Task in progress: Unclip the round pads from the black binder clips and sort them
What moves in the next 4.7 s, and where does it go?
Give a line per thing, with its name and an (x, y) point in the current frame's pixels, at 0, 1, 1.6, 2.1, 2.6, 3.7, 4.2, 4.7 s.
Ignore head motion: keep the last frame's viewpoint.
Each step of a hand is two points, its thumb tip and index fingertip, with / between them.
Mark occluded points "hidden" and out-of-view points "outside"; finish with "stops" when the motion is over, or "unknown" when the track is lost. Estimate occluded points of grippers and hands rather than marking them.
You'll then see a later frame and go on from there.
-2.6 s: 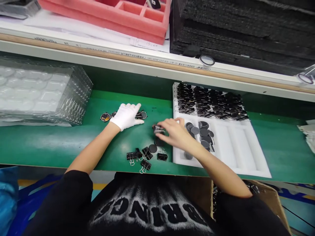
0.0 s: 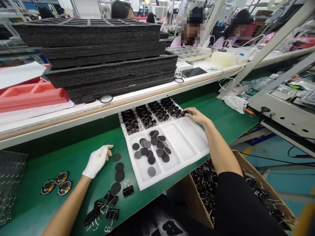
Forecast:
round watch case with black pad: (184, 113) (183, 120) (183, 123) stops
black binder clip: (181, 115) (180, 121) (179, 124) stops
black binder clip: (186, 112) (186, 119) (186, 122) stops
round watch case with orange inside: (64, 188) (64, 188) (64, 188) (74, 183) (103, 165) (101, 164) (99, 162) (97, 162)
round black pad: hidden hidden (138, 158) (135, 157) hidden (102, 164) (100, 161) (98, 161)
black binder clip: (110, 199) (110, 199) (110, 199) (110, 199) (110, 199) (110, 205) (104, 161) (106, 154)
left hand: (107, 147)/(112, 149) (109, 147)/(113, 148) (61, 181)/(57, 168) (79, 189)/(79, 176) (109, 168)/(101, 162) (108, 169)/(105, 157) (103, 164)/(99, 154) (102, 163)/(98, 158)
right hand: (185, 114)/(182, 111) (186, 120)/(184, 117) (139, 161)/(135, 153) (134, 160)/(132, 158) (126, 181)/(117, 178) (111, 211)/(108, 202) (100, 160)/(106, 158) (102, 149)/(114, 152)

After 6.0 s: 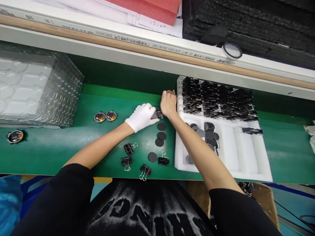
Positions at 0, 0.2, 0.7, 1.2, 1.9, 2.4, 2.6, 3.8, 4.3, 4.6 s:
round watch case with orange inside: (154, 115) (154, 115) (148, 113) (145, 116) (146, 111) (151, 116) (151, 115) (277, 138) (248, 132) (250, 133)
round black pad: (154, 115) (154, 115) (148, 113) (145, 116) (146, 111) (151, 116) (151, 115) (277, 138) (248, 132) (250, 133)
black binder clip: (159, 114) (159, 114) (151, 110) (147, 111) (141, 113) (148, 117) (147, 116) (263, 135) (239, 130) (239, 131)
black binder clip: (163, 161) (163, 161) (163, 161) (163, 139) (155, 115) (157, 116) (156, 116) (285, 139) (256, 132) (256, 134)
left hand: (157, 119)/(151, 113) (158, 119)/(152, 113) (153, 119)/(142, 112) (145, 123)/(142, 110) (147, 118)/(144, 108) (152, 122)/(148, 112) (152, 122)/(149, 111) (150, 110)/(146, 111) (148, 111)/(145, 112) (147, 113)/(144, 112)
right hand: (165, 93)/(163, 93) (165, 93)/(163, 93) (165, 101)/(161, 100) (166, 140)/(169, 143) (155, 93)/(157, 92) (162, 95)/(161, 94) (162, 95)/(161, 94) (273, 139)/(269, 132) (256, 136)/(253, 130) (264, 137)/(265, 133)

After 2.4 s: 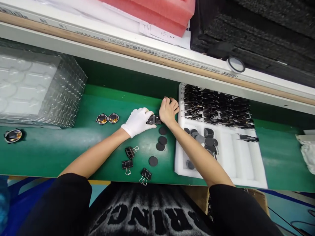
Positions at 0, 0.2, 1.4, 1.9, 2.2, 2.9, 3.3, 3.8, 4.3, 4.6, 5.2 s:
round watch case with orange inside: (153, 119) (152, 119) (272, 145) (245, 139) (246, 140) (251, 145) stops
round black pad: (153, 119) (152, 119) (272, 145) (245, 139) (246, 140) (251, 145) stops
black binder clip: (149, 120) (149, 119) (258, 142) (236, 136) (236, 138) (246, 144) stops
black binder clip: (158, 120) (157, 120) (279, 147) (252, 139) (253, 141) (257, 146) stops
round watch case with orange inside: (113, 118) (113, 118) (113, 118) (113, 118) (113, 118) (113, 118) (113, 119) (123, 125) (138, 119) stops
round black pad: (162, 140) (162, 140) (162, 140) (162, 140) (162, 140) (162, 140) (162, 140) (163, 140) (144, 120) (140, 119) (138, 118)
black binder clip: (129, 152) (129, 152) (129, 152) (129, 152) (129, 152) (134, 145) (135, 142) (135, 142) (135, 142) (135, 142) (152, 120)
left hand: (154, 126)/(150, 115) (154, 126)/(151, 114) (154, 115)/(149, 115) (151, 115)/(148, 116) (151, 117)/(147, 116) (136, 151)/(137, 137) (119, 127)/(113, 110) (130, 129)/(128, 111) (142, 124)/(138, 115) (142, 124)/(140, 112) (141, 122)/(137, 115)
right hand: (165, 100)/(163, 98) (165, 99)/(163, 98) (269, 147)/(266, 140) (253, 143)/(251, 138) (261, 145)/(261, 141) (164, 167)/(160, 159) (139, 190)/(136, 169) (164, 142)/(160, 138) (146, 119)/(147, 116) (142, 121)/(146, 118) (152, 115)/(157, 116)

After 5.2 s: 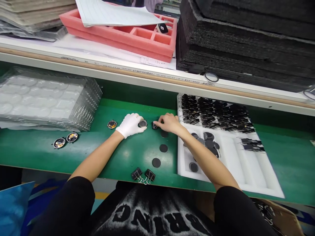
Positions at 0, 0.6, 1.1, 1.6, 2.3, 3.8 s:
round watch case with orange inside: (143, 123) (150, 125) (150, 124) (147, 124) (145, 122) (147, 126)
round black pad: (143, 123) (150, 125) (150, 124) (147, 124) (145, 122) (147, 126)
black binder clip: (155, 125) (156, 126) (155, 124) (148, 123) (139, 122) (142, 126)
black binder clip: (150, 175) (150, 175) (150, 175) (149, 173) (152, 126) (152, 127)
left hand: (145, 127)/(142, 122) (151, 129)/(149, 123) (152, 129)/(149, 123) (146, 131)/(148, 119) (142, 126)/(141, 119) (145, 131)/(144, 123)
right hand: (154, 120)/(159, 121) (159, 107)/(160, 106) (163, 105)/(164, 103) (148, 185)/(150, 176) (160, 125)/(153, 126) (157, 109)/(156, 109)

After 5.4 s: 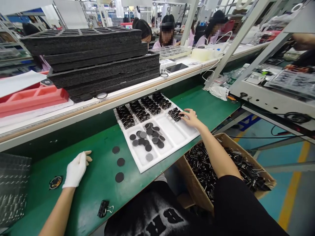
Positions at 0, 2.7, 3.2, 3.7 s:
round watch case with orange inside: (178, 118) (170, 121) hidden hidden
round black pad: (178, 118) (170, 121) hidden hidden
black binder clip: (175, 119) (168, 123) hidden hidden
black binder clip: (181, 116) (173, 119) hidden hidden
left hand: (84, 153)/(90, 153) (84, 157)/(92, 160) (87, 159)/(94, 160) (78, 171)/(74, 154)

